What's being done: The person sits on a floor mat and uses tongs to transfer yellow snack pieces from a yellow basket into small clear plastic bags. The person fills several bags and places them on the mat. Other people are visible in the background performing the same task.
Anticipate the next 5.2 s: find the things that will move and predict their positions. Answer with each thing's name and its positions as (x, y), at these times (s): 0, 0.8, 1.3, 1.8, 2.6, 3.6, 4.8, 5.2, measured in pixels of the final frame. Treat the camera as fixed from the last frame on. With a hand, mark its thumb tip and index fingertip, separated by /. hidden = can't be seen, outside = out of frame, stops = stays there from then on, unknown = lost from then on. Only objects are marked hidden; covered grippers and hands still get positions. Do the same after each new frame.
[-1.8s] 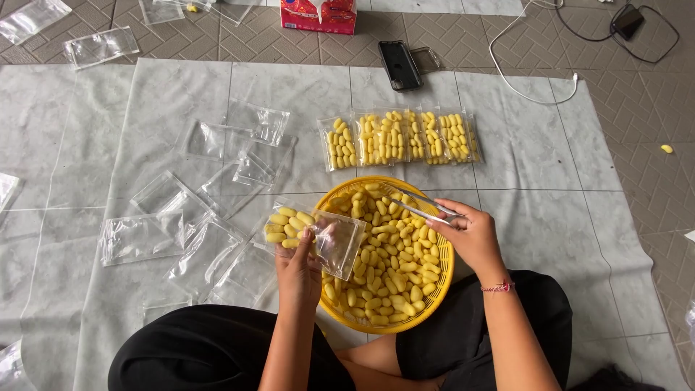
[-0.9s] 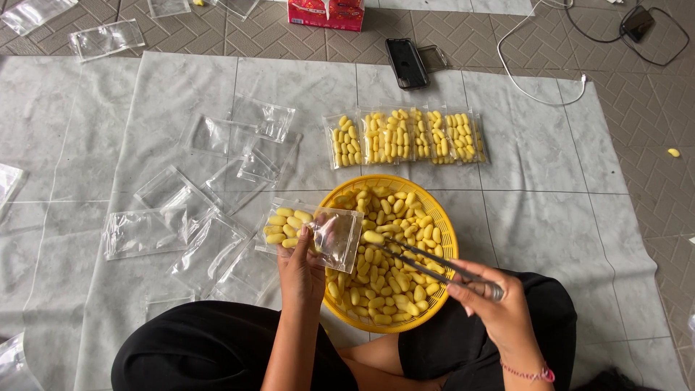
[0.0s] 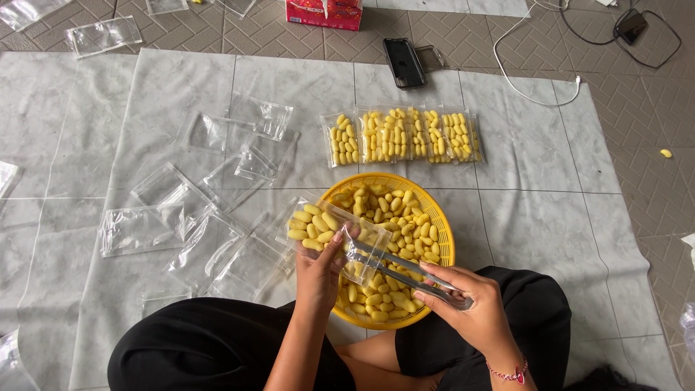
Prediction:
metal tongs: (410, 275) (402, 217) (410, 209) (429, 238) (406, 260) (396, 264) (418, 234) (438, 256)
clear plastic bag of yellow snacks: (336, 238) (300, 233) (301, 233) (301, 233) (304, 231) (323, 237) (301, 237) (307, 236)
yellow snack piece: hidden hidden hidden (366, 210) (342, 233) (328, 230) hidden hidden
left hand: (342, 236)/(320, 216) (305, 227)/(286, 217) (306, 227)/(283, 217) (303, 225)/(284, 216) (312, 230)/(295, 213) (327, 236)/(306, 220) (309, 228)/(289, 222) (312, 233)/(292, 220)
right hand: (416, 300)/(422, 265) (403, 233)/(411, 212) (413, 229)/(421, 203) (432, 260)/(443, 233) (418, 278)/(417, 255) (403, 287)/(409, 257) (421, 256)/(428, 231) (451, 279)/(452, 251)

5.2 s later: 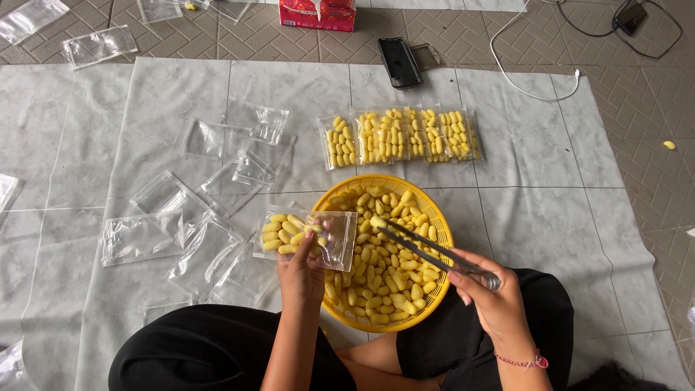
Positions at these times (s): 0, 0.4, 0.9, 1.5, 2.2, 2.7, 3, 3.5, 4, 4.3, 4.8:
metal tongs: (438, 254) (420, 265) (411, 266) (414, 268) (403, 273) (432, 255) (435, 255) (433, 253) (426, 261) (433, 274) (416, 275)
clear plastic bag of yellow snacks: (306, 237) (315, 236) (317, 235) (316, 236) (309, 237) (296, 236) (296, 235) (297, 235) (299, 235) (313, 233) (322, 230)
yellow snack piece: (378, 222) (358, 237) (349, 230) (344, 236) (338, 232) (316, 221) (317, 221) (319, 221) (319, 222) (337, 223) hidden
yellow snack piece: hidden hidden hidden hidden hidden hidden hidden (379, 229) (378, 230) (370, 238) (355, 237)
left hand: (311, 234)/(291, 222) (320, 233)/(304, 217) (323, 235)/(305, 217) (324, 235)/(304, 219) (331, 235)/(307, 220) (318, 234)/(292, 222) (318, 234)/(294, 222) (319, 233)/(298, 222) (319, 235)/(297, 223) (336, 234)/(315, 213) (350, 241)/(335, 222)
right hand: (451, 277)/(452, 249) (434, 288)/(435, 259) (417, 291)/(424, 260) (420, 292)/(427, 260) (406, 298)/(418, 268) (432, 277)/(444, 249) (437, 276)/(443, 246) (437, 275)/(445, 248) (428, 281)/(436, 254) (444, 300)/(451, 268) (422, 301)/(430, 265)

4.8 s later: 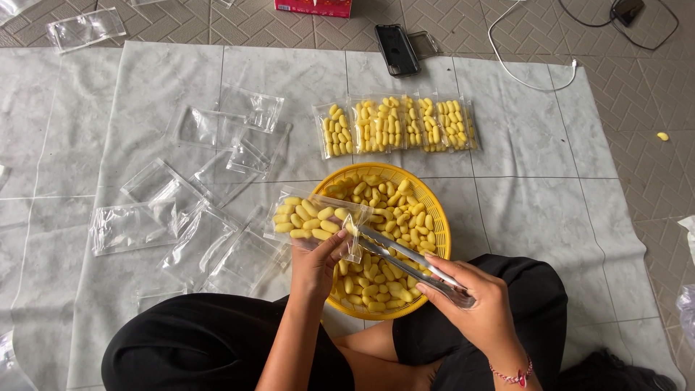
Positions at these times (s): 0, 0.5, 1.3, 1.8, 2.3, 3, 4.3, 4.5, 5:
metal tongs: (413, 266) (419, 263) (430, 266) (433, 267) (421, 275) (423, 269) (413, 265) stops
clear plastic bag of yellow snacks: (318, 222) (321, 225) (327, 223) (332, 224) (330, 224) (329, 223) (316, 223) (314, 224) (346, 231)
left hand: (346, 233)/(331, 214) (346, 235)/(325, 211) (350, 236)/(335, 212) (353, 244)/(342, 217) (351, 242)/(338, 213) (348, 238)/(335, 212) (342, 232)/(317, 208) (339, 232)/(311, 210) (372, 249)/(365, 226)
right hand: (418, 293)/(427, 257) (426, 290)/(433, 256) (437, 287)/(441, 259) (444, 291)/(443, 258) (429, 303)/(436, 264) (429, 295)/(432, 258) (417, 291)/(428, 259) (419, 290)/(428, 256) (409, 248)/(403, 234)

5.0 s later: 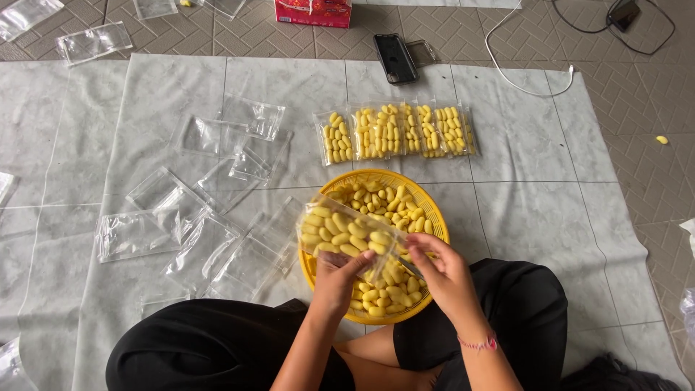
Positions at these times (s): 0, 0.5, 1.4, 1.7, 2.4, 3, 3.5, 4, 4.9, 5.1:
metal tongs: (412, 265) (430, 271) (462, 281) (466, 282) (475, 274) (398, 296) stops
clear plastic bag of yellow snacks: (347, 236) (352, 238) (362, 234) (366, 234) (381, 228) hidden (264, 201) (317, 203) stops
yellow basket of snacks: (375, 247) (375, 247) (375, 247) (375, 247) (375, 247) (375, 247) (375, 247) (375, 247) (349, 253) (353, 241)
empty clear plastic bag: (277, 234) (277, 234) (277, 234) (277, 234) (277, 234) hidden hidden hidden (239, 248) (264, 216)
left hand: (373, 254)/(365, 230) (380, 256)/(374, 236) (384, 252)/(379, 233) (382, 251)/(371, 228) (386, 252)/(381, 239) (265, 231)/(260, 231) (285, 243)/(278, 241) (266, 261)/(258, 249) (259, 251)/(265, 254) (257, 231)/(255, 233)
right hand: (410, 252)/(404, 239) (394, 247)/(391, 249) (393, 251)/(392, 257) (392, 250)/(382, 243) (392, 251)/(384, 243) (427, 260)/(418, 263) unknown

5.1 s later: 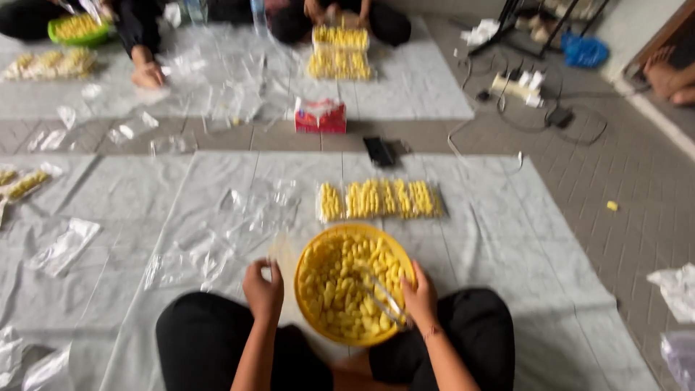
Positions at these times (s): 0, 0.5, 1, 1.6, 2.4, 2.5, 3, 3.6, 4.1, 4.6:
metal tongs: (384, 300) (378, 280) (392, 274) (399, 286) (411, 267) stops
yellow basket of snacks: (355, 286) (370, 264) stops
empty clear plastic bag: (281, 258) (340, 297) (345, 288) (334, 310) (359, 310) (355, 309) (375, 323) (379, 333) (396, 349) (338, 321)
left hand: (273, 272)/(271, 275) (338, 312)/(335, 304) (368, 315)/(335, 274) (338, 291)/(351, 290) (386, 326)/(350, 272) (384, 318)/(354, 276) (407, 353)/(394, 312) (395, 334)/(401, 319) (410, 357)/(397, 334) (354, 327)/(336, 304)
right hand: (403, 286)/(414, 270) (389, 284)/(391, 270) (401, 291)/(398, 274) (392, 296)/(397, 275) (381, 321)/(382, 312) (383, 319)/(389, 303) (390, 333)/(386, 332) (392, 342)/(393, 344) (402, 342)/(414, 350) (436, 306)/(438, 293)

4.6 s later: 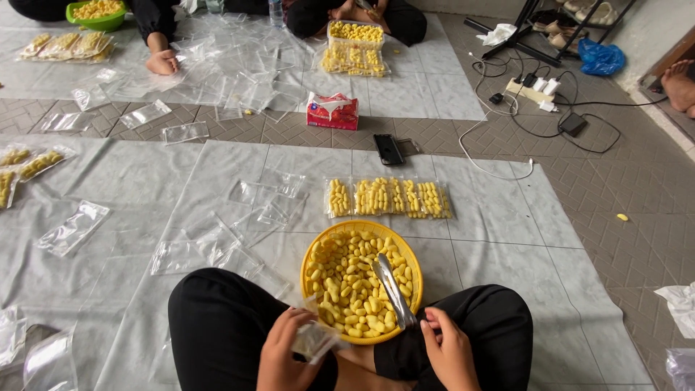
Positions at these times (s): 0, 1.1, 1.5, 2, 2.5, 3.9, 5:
metal tongs: (394, 291) (394, 291) (394, 291) (394, 291) (394, 291) (395, 330) (409, 354)
yellow basket of snacks: (362, 281) (362, 281) (362, 281) (360, 255) (377, 313) (382, 320) (382, 320)
empty clear plastic bag: (316, 337) (277, 338) (276, 336) (301, 352) (324, 355) (340, 338) (357, 333)
left hand: (334, 344)/(317, 320) (285, 345)/(265, 320) (290, 340)/(267, 314) (322, 354)/(304, 328) (348, 363)/(328, 324) (338, 340)/(331, 310) (393, 357)/(402, 338)
right hand: (423, 324)/(426, 311) (355, 348)/(355, 323) (362, 353)/(361, 353) (415, 276)/(410, 277) (425, 348)/(429, 340) (415, 352)/(405, 324) (397, 371)/(404, 333)

